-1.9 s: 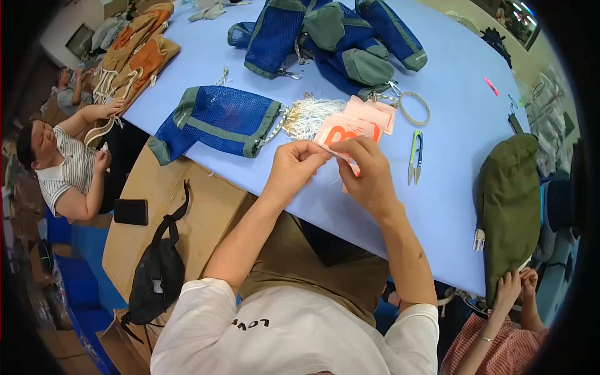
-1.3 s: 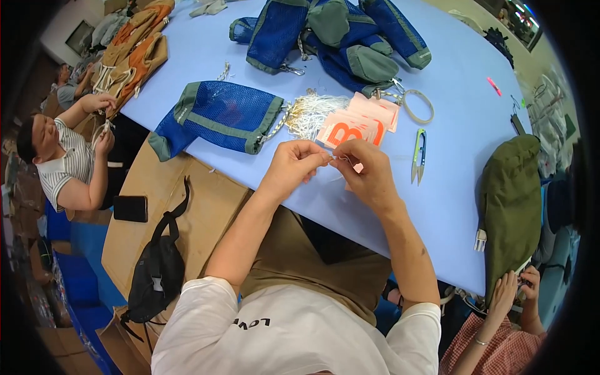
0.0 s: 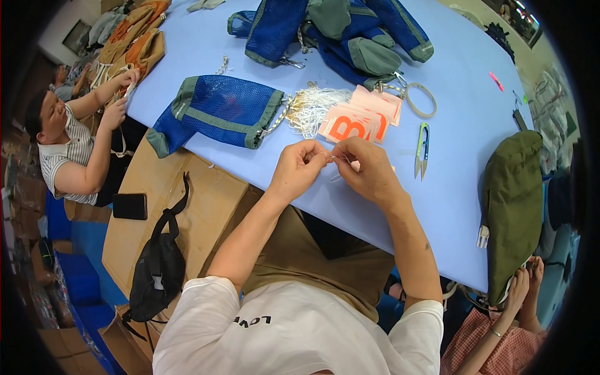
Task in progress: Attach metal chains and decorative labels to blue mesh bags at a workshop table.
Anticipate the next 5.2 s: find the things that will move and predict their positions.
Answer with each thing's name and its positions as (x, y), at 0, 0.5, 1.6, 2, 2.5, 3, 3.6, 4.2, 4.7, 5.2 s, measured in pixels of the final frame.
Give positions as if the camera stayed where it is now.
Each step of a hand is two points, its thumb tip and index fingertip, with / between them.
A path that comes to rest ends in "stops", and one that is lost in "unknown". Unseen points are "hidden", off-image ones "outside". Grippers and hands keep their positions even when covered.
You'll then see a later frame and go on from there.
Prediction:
blue mesh bag: (230, 110) (230, 110) (220, 107) (220, 115) (228, 120) (229, 122) (230, 124) stops
orange B tag with string: (356, 167) hidden (356, 175) (357, 178) (377, 175) (373, 175) stops
left hand: (328, 154)/(328, 162) (328, 152)/(327, 162) (266, 136)/(259, 127) (278, 141)/(266, 138) (294, 149)/(292, 143) (293, 147)/(294, 142) (296, 135)/(296, 147) (293, 135)/(290, 145) stops
right hand: (340, 160)/(339, 153) (342, 157)/(339, 151) (346, 146)/(347, 141) (332, 151)/(335, 147) (305, 143)/(308, 139) (303, 145)/(305, 142) (300, 150)/(303, 146) (301, 152)/(300, 143) (302, 150)/(303, 144) (304, 147)/(305, 143)

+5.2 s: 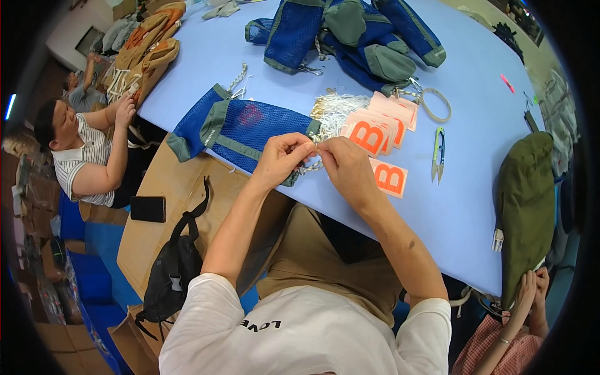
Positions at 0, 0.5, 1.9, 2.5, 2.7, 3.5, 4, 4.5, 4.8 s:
blue mesh bag: (256, 132) (257, 135) (190, 125) (190, 111) stops
orange B tag with string: (389, 177) (390, 178) (263, 94) stops
blue mesh bag: (353, 22) (353, 22) (353, 22) (390, 4) outside (339, 163) (278, 161) (300, 190) (289, 189)
left hand: (312, 144)/(314, 151) (295, 177)/(294, 129) (230, 100)/(220, 94) (235, 80)/(225, 71) (226, 80)/(221, 71) (327, 161)/(343, 136) (270, 170)/(281, 144) (320, 199)/(344, 169) (327, 190)/(315, 180)
right hand: (324, 153)/(325, 149) (324, 155)/(326, 150) (280, 70)/(280, 56) (398, 8)/outside outside (356, 245)/(347, 235) (374, 194)/(374, 183) (373, 177)/(376, 155) (385, 160)/(391, 145)

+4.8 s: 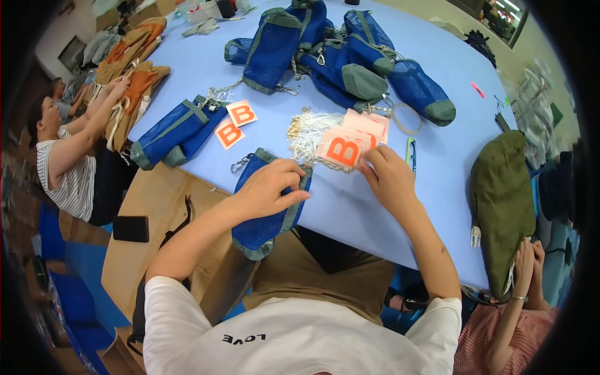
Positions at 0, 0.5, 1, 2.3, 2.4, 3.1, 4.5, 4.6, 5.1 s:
blue mesh bag: (270, 204) (255, 204) (255, 204) (277, 200) (275, 201) (275, 204) (280, 208) stops
orange B tag with string: (342, 150) (355, 170) (345, 174) (430, 215) (406, 213) stops
left hand: (306, 203)/(294, 195) (295, 195)/(286, 185) (282, 154)/(281, 157) (318, 148)/(313, 145) (315, 147)/(309, 144) (326, 172)/(336, 163) (337, 172)/(335, 176) stops
right hand: (359, 172)/(365, 157) (371, 183)/(368, 163) (357, 186)/(367, 163) (440, 216)/(444, 199) (437, 219)/(440, 200) (364, 200)/(367, 197) (344, 181)/(348, 174) stops

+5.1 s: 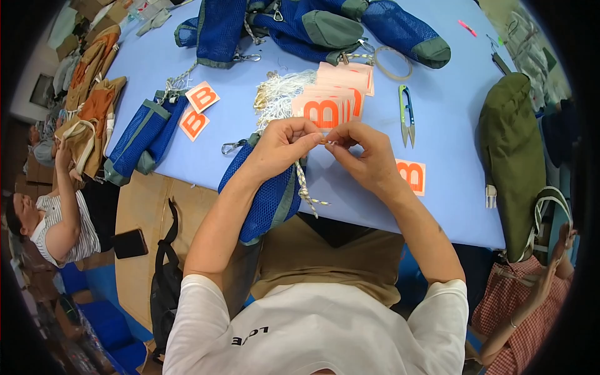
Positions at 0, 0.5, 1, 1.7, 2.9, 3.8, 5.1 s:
blue mesh bag: (262, 192) (262, 192) (262, 192) (271, 190) (271, 197) (279, 198) (278, 215)
left hand: (319, 136)/(320, 142) (320, 135)/(320, 141) (320, 132)/(323, 136) (322, 138)/(311, 133) (313, 110)/(315, 115) (320, 107)/(325, 108) (303, 103)/(308, 103)
right hand: (332, 146)/(333, 138) (334, 143)/(336, 138) (334, 140)/(336, 133) (348, 128)/(352, 122) (329, 154)/(330, 148) (343, 144)/(343, 140) (333, 138)/(335, 134)

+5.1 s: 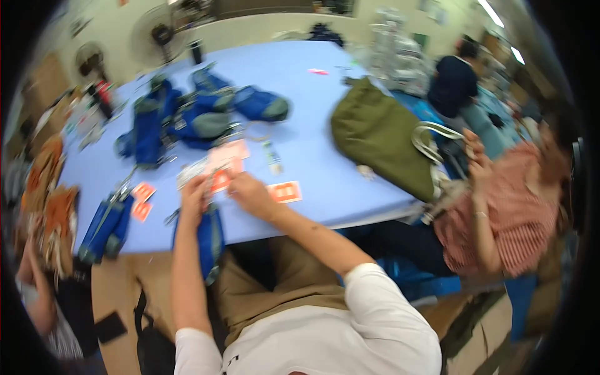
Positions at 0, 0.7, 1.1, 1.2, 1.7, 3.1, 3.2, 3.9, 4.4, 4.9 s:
blue mesh bag: (204, 239) (213, 237) (211, 242) (212, 242) (213, 244) (432, 159) stops
left hand: (207, 179)/(211, 179) (212, 177)/(217, 175) (210, 181)/(217, 178) (210, 182)/(217, 178) (222, 190)/(221, 184) (167, 171)/(174, 172) (162, 176)/(169, 176) (182, 178)/(187, 182) (175, 180)/(182, 183) (175, 178)/(183, 182)
right hand: (232, 195)/(231, 190) (239, 193)/(237, 190) (235, 198)/(234, 195) (235, 200)/(234, 197) (238, 189)/(239, 187) (228, 206)/(228, 203) (223, 211)/(223, 206) (233, 214)/(235, 209) (229, 217)/(230, 212) (231, 220)/(231, 216)

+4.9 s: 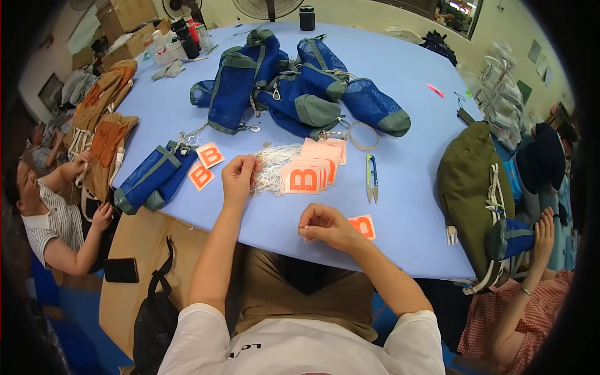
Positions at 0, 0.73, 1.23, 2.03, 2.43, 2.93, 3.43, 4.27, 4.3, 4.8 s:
blue mesh bag: (232, 91) (229, 90) (204, 96) (209, 122) (204, 133) (201, 186) (204, 199) (203, 204) (202, 203) (210, 208)
left hand: (250, 156)/(258, 163) (245, 104)/(218, 87) (220, 86)/(216, 88) (186, 134)/(200, 117) (179, 146)/(197, 129) (177, 202)/(195, 183) (199, 211)/(202, 201) (274, 222)/(270, 219) (275, 222)/(271, 219) (289, 219)/(285, 214)
right hand: (299, 233)/(301, 227) (297, 228)/(299, 223) (286, 219)/(288, 216) (308, 223)/(312, 219) (302, 221)/(305, 217) (320, 205)/(321, 199) (306, 230)/(307, 225) (304, 227)/(306, 222) (304, 226)/(305, 220) (305, 217)/(306, 211)

